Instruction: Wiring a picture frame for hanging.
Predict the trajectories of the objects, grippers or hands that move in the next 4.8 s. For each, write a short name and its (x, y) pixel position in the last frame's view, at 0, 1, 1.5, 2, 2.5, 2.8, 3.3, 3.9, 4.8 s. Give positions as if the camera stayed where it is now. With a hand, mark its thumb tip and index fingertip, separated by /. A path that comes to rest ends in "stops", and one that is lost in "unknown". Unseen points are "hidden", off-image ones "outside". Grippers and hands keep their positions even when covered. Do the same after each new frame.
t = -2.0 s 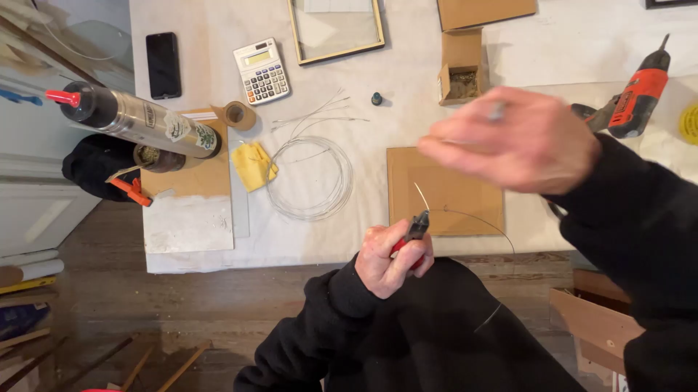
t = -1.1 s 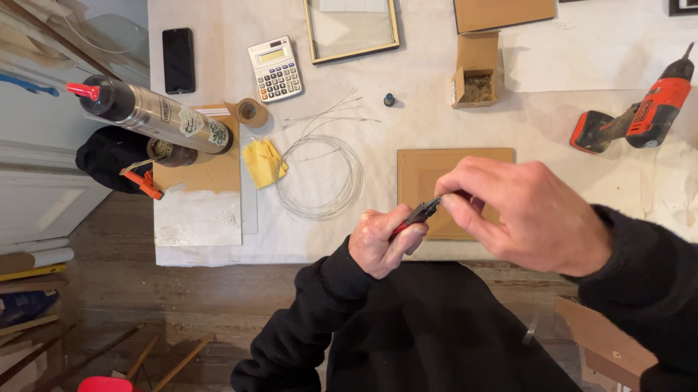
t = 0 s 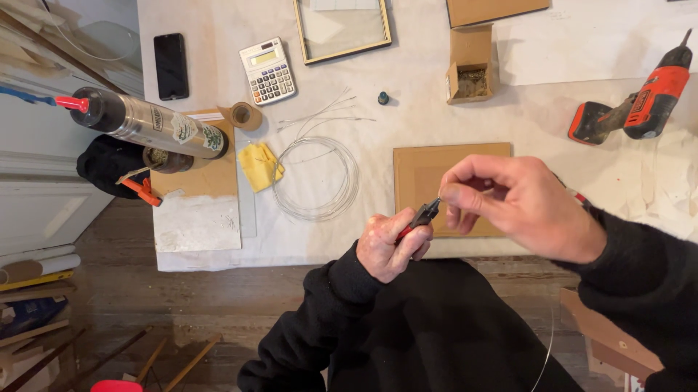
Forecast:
cut length of picture wire: (552, 310) (553, 310) (545, 306) (553, 314) (553, 309) (538, 300) (577, 316) (548, 303) (537, 306)
right hand: (451, 194)/(443, 198) (448, 199)/(452, 186) (453, 212)/(448, 197) (458, 203)/(456, 188) (464, 204)/(470, 174) (479, 198)/(462, 174) (459, 210)/(458, 218) (460, 207)/(462, 187) (466, 194)/(462, 173)

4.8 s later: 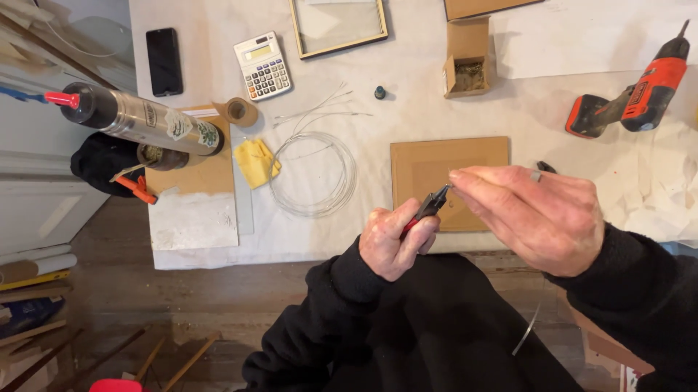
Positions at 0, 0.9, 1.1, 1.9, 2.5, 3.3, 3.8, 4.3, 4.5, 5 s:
small red-handled cutting pliers: (428, 208) (424, 206) (430, 208) (424, 210) (414, 226) (441, 252) (561, 262) (618, 242) (626, 246) (634, 255)
cut length of picture wire: (539, 303) (548, 300) (555, 301) (537, 306) (566, 258) (544, 220) (522, 179) (484, 133) (489, 136) (485, 185)
left hand: (432, 219)/(427, 230) (429, 219)/(421, 227) (435, 221)/(419, 230) (435, 218)/(421, 225) (419, 214)/(447, 220) (414, 207)/(422, 193) (465, 218)/(469, 214) (494, 210)/(491, 200) (498, 211)/(494, 200) (509, 224)/(502, 211)
right hand: (465, 190)/(462, 170) (460, 203)/(462, 181) (465, 190)/(461, 193) (459, 191)/(458, 175) (434, 219)/(414, 189) (446, 243)/(449, 246) (503, 253)/(496, 250) (522, 231)/(522, 216) (523, 231)/(524, 217) (526, 236)/(533, 230)

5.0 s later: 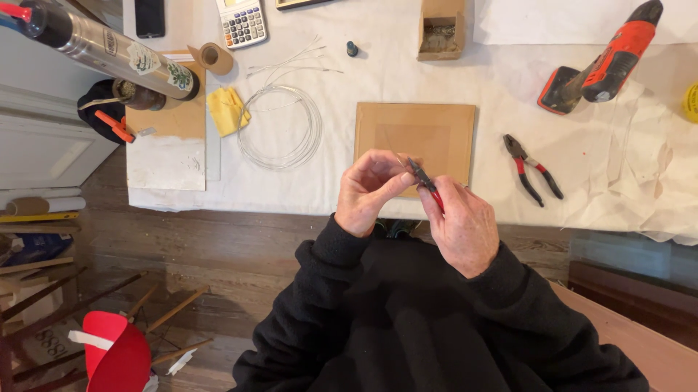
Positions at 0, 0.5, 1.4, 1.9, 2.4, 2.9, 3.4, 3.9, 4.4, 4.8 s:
small red-handled cutting pliers: (428, 184) (426, 197) (347, 212) (221, 198) (135, 200) (151, 171) (201, 166) (254, 161) stops
large red and black pliers: (528, 167) (528, 167) (528, 167) (528, 167) (528, 167) (528, 167) (528, 167) (505, 157) (472, 149) (461, 139)
cut length of picture wire: (386, 136) (381, 95) (293, 129) (180, 159) (107, 194) (112, 183) (209, 154) (400, 129) (522, 125) (511, 122)
left hand: (406, 179)/(402, 165) (403, 188)/(406, 167) (328, 204)/(329, 190) (213, 204)/(219, 196) (149, 215)/(151, 208) (142, 203)/(142, 199) (202, 176)/(197, 166) (346, 152)/(352, 144) (420, 159)/(419, 145) (389, 171)/(386, 161)
right hand: (421, 192)/(430, 188) (420, 205)/(429, 197) (348, 216)/(360, 211) (228, 206)/(228, 195) (153, 211)/(159, 207) (166, 182)/(178, 179) (283, 194)/(283, 180) (492, 165)/(515, 146) (436, 154)/(453, 138) (412, 143)/(434, 125)

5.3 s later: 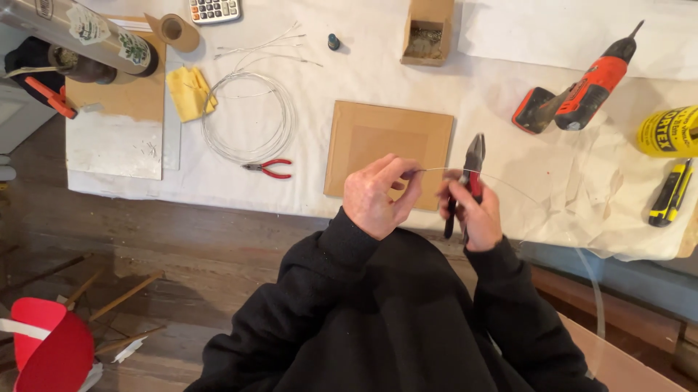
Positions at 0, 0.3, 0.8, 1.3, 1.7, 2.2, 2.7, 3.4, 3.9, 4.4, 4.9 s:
large red and black pliers: (469, 182) (453, 197) (445, 171) (454, 165) (453, 165) (456, 175) (455, 176) (462, 189) (452, 190) (445, 180) (506, 180)
cut length of picture wire: (523, 194) (571, 227) (573, 227) (569, 217) (570, 207) (502, 188) (571, 216) (567, 217) (582, 226) (605, 163) (476, 149)
left hand: (416, 173)/(416, 167) (433, 180)/(432, 169) (437, 186)/(435, 176) (435, 186)/(433, 173) (434, 188)/(431, 172) (440, 192)/(435, 179) (438, 187)/(441, 178) (444, 193)/(452, 188) (438, 207)/(444, 195) (447, 186)/(441, 174) (372, 150)/(370, 145)
right hand: (456, 184)/(451, 173) (435, 195)/(427, 187) (434, 163)/(440, 140) (443, 144)/(453, 123) (443, 145)/(452, 122) (436, 124)/(452, 134) (430, 135)/(445, 129) (434, 130)/(449, 146) (421, 150)/(434, 146) (425, 159)/(432, 153) (497, 185)/(515, 180)

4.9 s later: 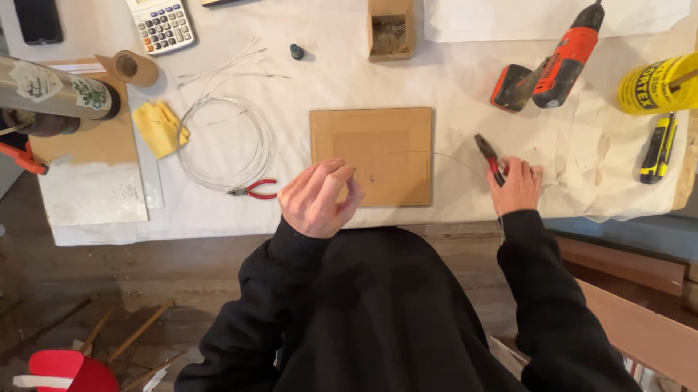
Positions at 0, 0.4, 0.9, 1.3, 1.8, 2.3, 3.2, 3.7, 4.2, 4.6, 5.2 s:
cut length of picture wire: (453, 158) (403, 159) (331, 174) (365, 151) (367, 170) (373, 160) (359, 194) (367, 197) (369, 196) (361, 193) (369, 193)
left hand: (349, 172)/(345, 170) (330, 184)/(329, 183) (307, 191)/(307, 186) (297, 201)/(292, 195) (303, 199)/(300, 197) (304, 194)/(301, 195) (308, 192)/(304, 193) stops
right hand: (486, 172)/(503, 164) (432, 150)/(413, 146) (317, 184)/(314, 178) (313, 204)/(310, 199) (314, 196)/(312, 194) (320, 195)/(316, 194) (410, 197)/(410, 193) (425, 193)/(426, 189) (426, 193)/(431, 188) (397, 189)/(382, 159) (398, 164)/(395, 159)

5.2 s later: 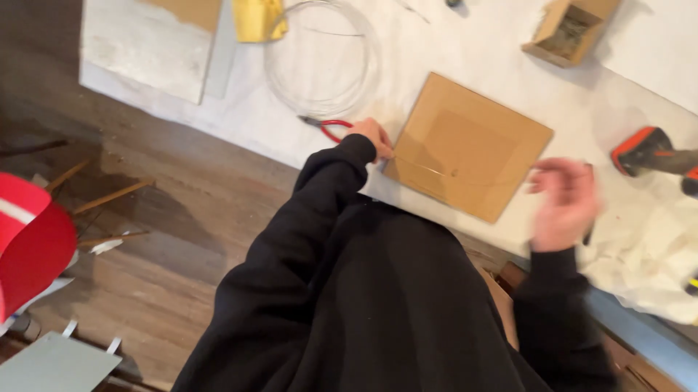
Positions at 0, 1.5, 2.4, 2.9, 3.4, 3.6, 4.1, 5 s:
right hand: (544, 171)/(545, 164) (508, 208)/(506, 206) (517, 205)/(513, 205) (519, 202)/(516, 203) (516, 202)/(517, 202) (517, 202)/(517, 202) (520, 203)/(520, 204) (514, 200)/(523, 205)

